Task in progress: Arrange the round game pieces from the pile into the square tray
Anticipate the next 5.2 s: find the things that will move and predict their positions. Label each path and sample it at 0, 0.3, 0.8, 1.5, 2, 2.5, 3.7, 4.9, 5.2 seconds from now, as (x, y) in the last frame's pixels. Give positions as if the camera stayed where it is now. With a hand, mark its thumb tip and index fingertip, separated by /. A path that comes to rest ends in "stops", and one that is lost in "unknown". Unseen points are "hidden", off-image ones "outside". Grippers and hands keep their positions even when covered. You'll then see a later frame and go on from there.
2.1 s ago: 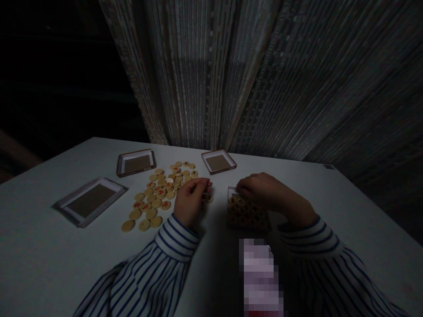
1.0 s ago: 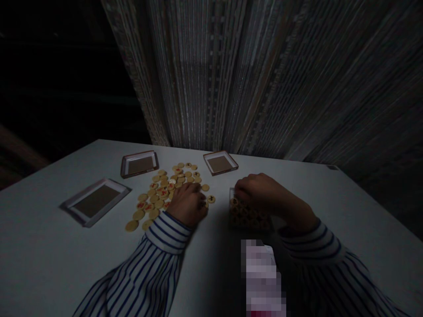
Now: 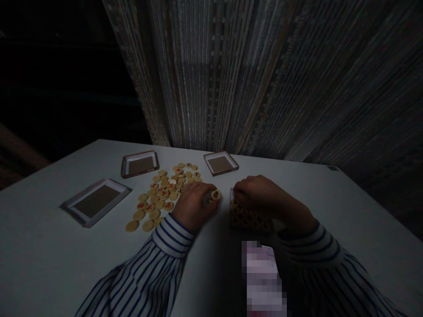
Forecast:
round wooden game piece with black character: (216, 195) (220, 194) (223, 194) (224, 193) (224, 194) (224, 193) (226, 192) (238, 189) (237, 191)
left hand: (216, 199)/(216, 191) (221, 200)/(220, 190) (224, 199)/(223, 189) (230, 200)/(224, 190) (228, 195)/(219, 194) (223, 190)/(219, 191) (223, 190)/(221, 191) (224, 193)/(221, 193) (223, 195)/(221, 194)
right hand: (237, 193)/(239, 195) (235, 193)/(234, 195) (231, 193)/(225, 192) (230, 193)/(224, 191) (229, 197)/(223, 196) (230, 194)/(223, 192) (228, 198)/(225, 191) (236, 193)/(239, 192) (236, 194)/(240, 194)

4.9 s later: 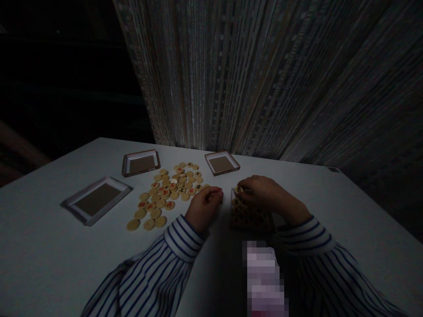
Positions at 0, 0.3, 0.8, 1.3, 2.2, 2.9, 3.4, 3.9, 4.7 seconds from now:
left hand: (226, 192)/(223, 192) (225, 195)/(223, 193) (225, 198)/(225, 196) (225, 199)/(225, 199) (226, 200)/(226, 200) stops

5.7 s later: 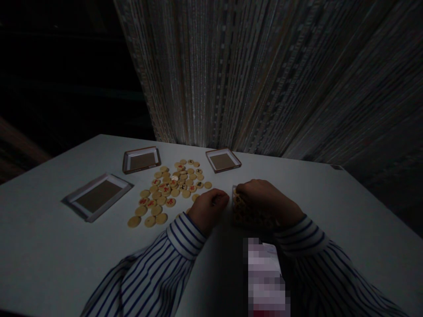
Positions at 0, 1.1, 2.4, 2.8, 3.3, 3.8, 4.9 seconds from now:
left hand: (227, 198)/(228, 200) (219, 186)/(217, 187) (181, 181)/(185, 180) (176, 178)/(179, 177) (174, 177)/(174, 173) (169, 175)/(170, 173) (146, 169)/(158, 168)
right hand: (244, 193)/(242, 195) (253, 182)/(246, 177) (278, 201)/(270, 202) (276, 203)/(268, 199) (275, 205)/(267, 201) (272, 208)/(265, 204) (267, 212)/(261, 206)

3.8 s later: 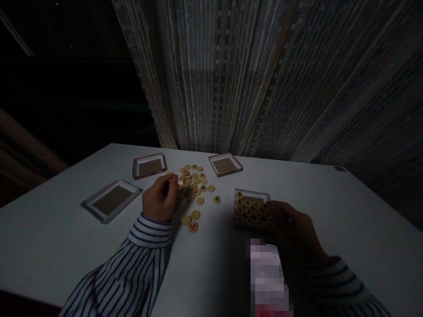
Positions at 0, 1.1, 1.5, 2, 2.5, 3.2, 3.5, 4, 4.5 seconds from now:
round wooden game piece with black character: (217, 200) (217, 200) (217, 200) (217, 200) (216, 198) (218, 200) (218, 200) (221, 194) (220, 192)
left hand: (176, 180)/(177, 178) (156, 175)/(166, 174) (132, 161)/(147, 165) (214, 189)/(215, 182) (209, 203)/(214, 195) (208, 201)/(213, 199) (208, 201)/(214, 198) (212, 193)/(214, 191) (215, 192)/(217, 189)
right hand: (272, 209)/(266, 205) (267, 213)/(262, 208) (261, 206)/(257, 204) (241, 182)/(238, 181) (221, 201)/(221, 197) (219, 201)/(221, 200) (220, 202)/(222, 199) (222, 197)/(223, 194) (222, 196)/(222, 190)

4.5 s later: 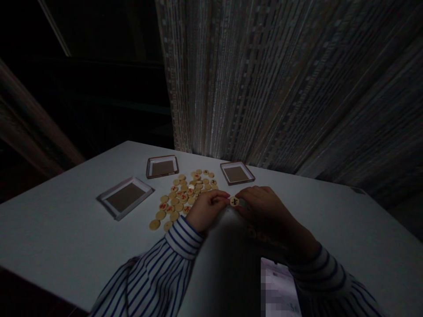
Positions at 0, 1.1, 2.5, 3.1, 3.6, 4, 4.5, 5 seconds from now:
round wooden game piece with black character: (234, 202) (242, 202) (264, 195) (265, 198) (264, 201) (263, 205) (260, 207) (259, 207)
left hand: (230, 202)/(231, 198) (240, 204)/(237, 199) (258, 196)/(259, 192) (245, 198)/(247, 197) (247, 207)/(246, 202) (247, 209)/(249, 207) stops
right hand: (236, 206)/(236, 200) (244, 210)/(241, 200) (265, 201)/(259, 192) (265, 202)/(261, 195) (265, 204)/(262, 201) (266, 208)/(263, 205) stops

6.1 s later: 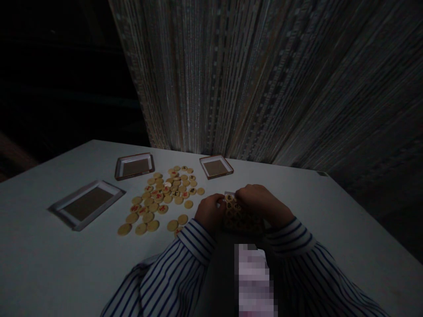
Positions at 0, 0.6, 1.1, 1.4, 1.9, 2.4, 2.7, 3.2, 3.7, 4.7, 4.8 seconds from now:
left hand: (223, 202)/(226, 198) (223, 201)/(226, 199) (223, 202)/(226, 199) (223, 202)/(226, 199) (223, 202)/(227, 198) (223, 201)/(225, 198) (223, 199)/(226, 200) (222, 196)/(224, 196) (175, 175)/(178, 175) (168, 186)/(176, 180) (169, 187)/(177, 180)
right hand: (241, 197)/(241, 199) (242, 197)/(241, 199) (241, 198)/(241, 199) (241, 198)/(241, 200) (241, 196)/(242, 198) (248, 187)/(250, 190) (246, 187)/(248, 191) (240, 188)/(242, 192) (233, 188)/(233, 191) (193, 177)/(195, 178) (191, 177)/(194, 178)

